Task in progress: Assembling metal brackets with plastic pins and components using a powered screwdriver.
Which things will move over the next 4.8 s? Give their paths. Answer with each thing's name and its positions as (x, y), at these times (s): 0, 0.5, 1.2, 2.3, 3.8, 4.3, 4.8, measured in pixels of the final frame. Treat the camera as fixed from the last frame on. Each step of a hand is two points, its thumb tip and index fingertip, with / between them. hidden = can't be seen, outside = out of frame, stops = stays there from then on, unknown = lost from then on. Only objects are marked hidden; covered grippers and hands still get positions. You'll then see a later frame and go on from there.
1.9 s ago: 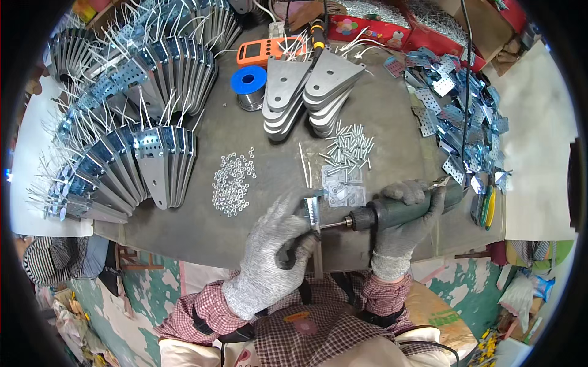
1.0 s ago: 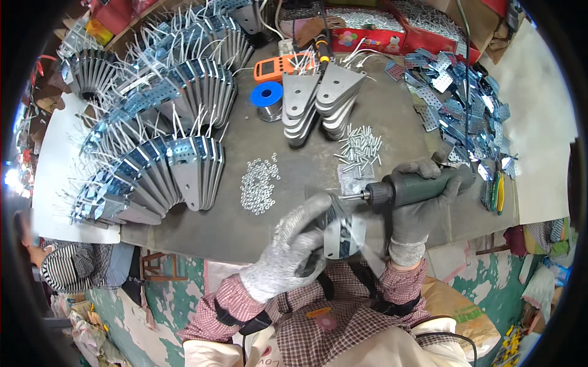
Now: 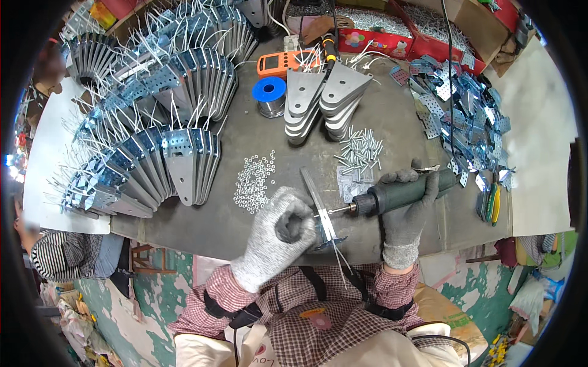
dark green powered screwdriver: (402, 193) (405, 195) (403, 204) (455, 180) stops
grey triangular bracket with white wires: (321, 209) (323, 209) (326, 208) (187, 169) (175, 171) stops
grey triangular bracket with white wires: (302, 90) (302, 90) (302, 90) (302, 90) (344, 221) (348, 209) (347, 212)
perforated blue metal plate: hidden hidden hidden hidden (364, 224) (372, 213) (366, 218)
left hand: (312, 223)/(306, 216) (316, 226)/(313, 219) (313, 230)/(319, 222) (213, 201)/(175, 178) (353, 253)/(356, 193) (355, 237)/(360, 184) (356, 238)/(352, 185)
right hand: (436, 174)/(419, 163) (438, 178)/(422, 175) (438, 187)/(419, 183) (433, 122)/(439, 106) (377, 224)/(374, 206) (382, 163)/(387, 144) (362, 201)/(359, 184)

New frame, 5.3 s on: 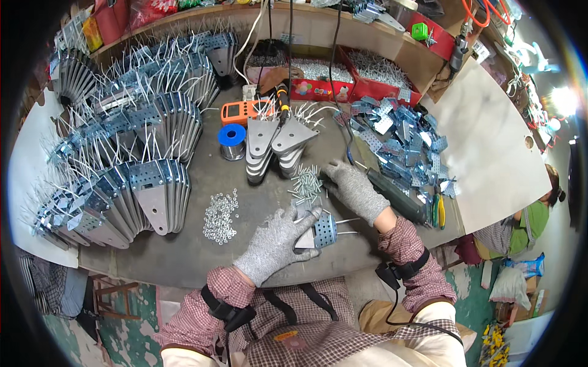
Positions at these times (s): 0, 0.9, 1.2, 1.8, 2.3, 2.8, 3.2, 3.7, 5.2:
dark green powered screwdriver: (395, 196) (395, 196) (395, 196) (395, 196) (395, 196) (395, 196) (395, 196) (395, 196) (368, 220)
grey triangular bracket with white wires: (304, 232) (297, 240) (381, 233) (361, 233) (365, 234) (330, 239) (304, 258) (301, 259) (293, 258)
perforated blue metal plate: (324, 229) (312, 224) (388, 219) (369, 218) (372, 218) (335, 219) hidden hidden (293, 235)
perforated blue metal plate: hidden hidden hidden hidden (301, 267) (297, 258) (296, 236) (296, 233) (288, 235)
left hand: (315, 256)/(318, 211) (311, 256)/(293, 214) (392, 177)/(388, 166) (381, 137)/(392, 122) (299, 288)/(305, 249) (290, 262)/(297, 244) (285, 243)/(289, 215) (278, 241)/(281, 217) (298, 284)/(288, 240)
right hand: (329, 185)/(327, 174) (317, 264)/(318, 242) (373, 244)/(382, 227) (353, 244)/(362, 225) (359, 241)/(372, 219) (328, 246)/(337, 217) (312, 258)/(300, 233) (306, 261)/(302, 230) (397, 206)/(385, 198)

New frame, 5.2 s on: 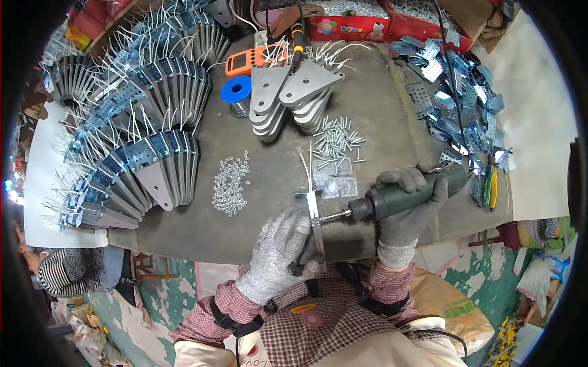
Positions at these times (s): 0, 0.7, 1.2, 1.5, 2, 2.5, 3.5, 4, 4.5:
dark green powered screwdriver: (406, 195) (408, 192) (406, 193) (406, 195) (406, 194) (407, 199) (407, 191) (406, 186) (392, 188)
grey triangular bracket with white wires: (316, 229) (316, 230) (317, 231) (319, 233) (319, 233) (317, 230) (315, 234) (315, 224) (303, 210)
perforated blue metal plate: (315, 205) (315, 203) (316, 205) (318, 206) (316, 206) (317, 209) (314, 205) (331, 247) (316, 230)
perforated blue metal plate: (309, 205) (307, 203) (309, 205) (310, 207) (309, 206) (311, 210) (304, 206) (314, 249) (308, 232)
left hand: (318, 261)/(308, 211) (248, 189)/(243, 176) (312, 232)/(299, 222) (314, 230)/(303, 223) (309, 238)/(309, 226) (313, 233)/(317, 214) (298, 236)/(294, 222) (298, 253)/(311, 238) (245, 185)/(246, 176)
right hand: (445, 179)/(432, 166) (446, 178)/(430, 158) (446, 178)/(430, 163) (446, 179)/(430, 169) (442, 175)/(426, 168) (444, 180)/(430, 173) (432, 173)/(415, 162) (444, 170)/(426, 150) (426, 167)/(407, 149)

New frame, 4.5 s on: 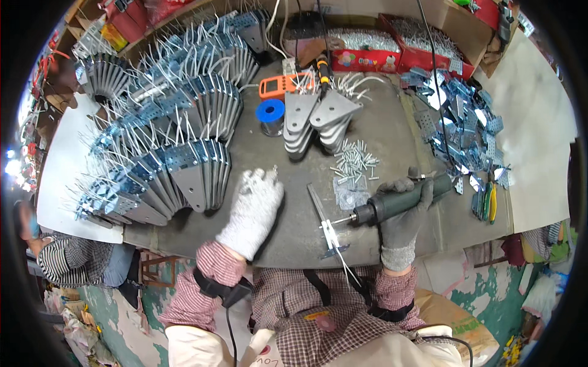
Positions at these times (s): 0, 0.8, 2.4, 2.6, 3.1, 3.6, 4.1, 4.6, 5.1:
dark green powered screwdriver: (401, 201) (402, 201) (438, 186) stops
grey triangular bracket with white wires: (323, 220) (324, 214) (318, 252) (176, 194) (187, 186) (197, 173) (184, 186) stops
grey triangular bracket with white wires: (333, 108) (333, 108) (333, 108) (333, 108) (333, 108) (333, 108) (333, 108) (333, 108) (320, 169)
perforated blue metal plate: (334, 239) (331, 232) (334, 254) (175, 159) (174, 163) (183, 154) (171, 163) stops
left hand: (271, 196)/(272, 188) (320, 236)/(313, 232) (317, 255)/(329, 227) (233, 190)/(200, 171) (201, 211)/(192, 202) (226, 184)/(230, 174) (209, 226)/(202, 215) (307, 97)/(288, 92) (333, 194)/(326, 125)
right hand: (430, 183)/(414, 169) (433, 183)/(416, 176) (445, 195)/(452, 164) (451, 143)/(453, 132) (281, 225)/(260, 204) (209, 202)/(217, 175) (399, 139)/(389, 134) (425, 130)/(429, 116) (442, 134)/(444, 116)

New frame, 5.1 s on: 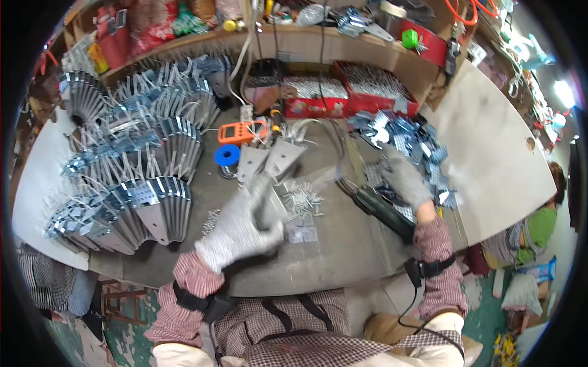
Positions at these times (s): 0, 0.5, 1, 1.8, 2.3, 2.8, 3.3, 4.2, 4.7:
grey triangular bracket with white wires: (268, 207) (288, 256) (289, 256) (291, 255) (290, 256) (294, 255) (295, 254) (294, 251) (347, 255)
perforated blue metal plate: (375, 173) (375, 173) (336, 213) (296, 230) (280, 246) (273, 247) (281, 246) (280, 238) (361, 219)
left hand: (280, 228)/(272, 169) (302, 278)/(300, 230) (305, 278)/(300, 230) (305, 279)/(299, 229) (305, 279)/(302, 232) (306, 276)/(302, 235) (307, 276)/(300, 230) (305, 270)/(306, 224) (350, 281)/(349, 250)
right hand: (382, 169)/(383, 153) (348, 240)/(349, 224) (359, 216)/(362, 198) (347, 240)/(344, 233) (321, 220)/(316, 210) (317, 230)/(312, 216) (323, 225)/(314, 212) (314, 267)/(310, 258) (330, 276)/(346, 248)

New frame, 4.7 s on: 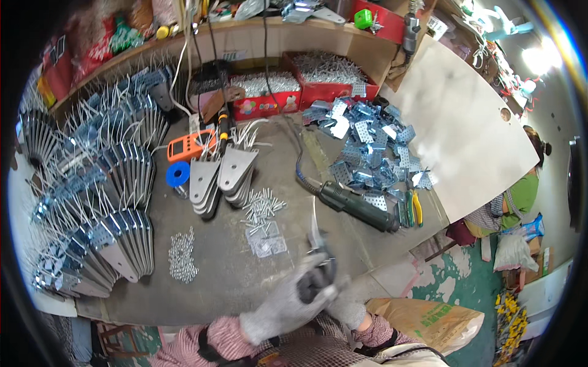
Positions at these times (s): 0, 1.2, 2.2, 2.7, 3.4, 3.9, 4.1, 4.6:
dark green powered screwdriver: (358, 207) (358, 207) (358, 207) (359, 203) (321, 239) stops
grey triangular bracket with white wires: (322, 261) (330, 257) (265, 284) (260, 279) (255, 282) stops
perforated blue metal plate: (322, 243) (328, 239) (281, 254) (256, 260) (248, 263) stops
perforated blue metal plate: hidden (261, 264) (255, 258) (250, 260) (242, 263) stops
left hand: (329, 290)/(322, 258) (265, 273)/(254, 252) (243, 273)/(239, 249) (273, 304)/(249, 270) (268, 310)/(243, 274) (270, 310)/(244, 272) (235, 294)/(215, 267) (205, 271)/(205, 264)
right hand: (308, 284)/(320, 253) (326, 261)/(331, 238) (264, 288)/(259, 263) (354, 216)/(362, 191) (352, 216)/(334, 211) (350, 216)/(333, 208) (351, 216)/(334, 204) (347, 214)/(333, 206)

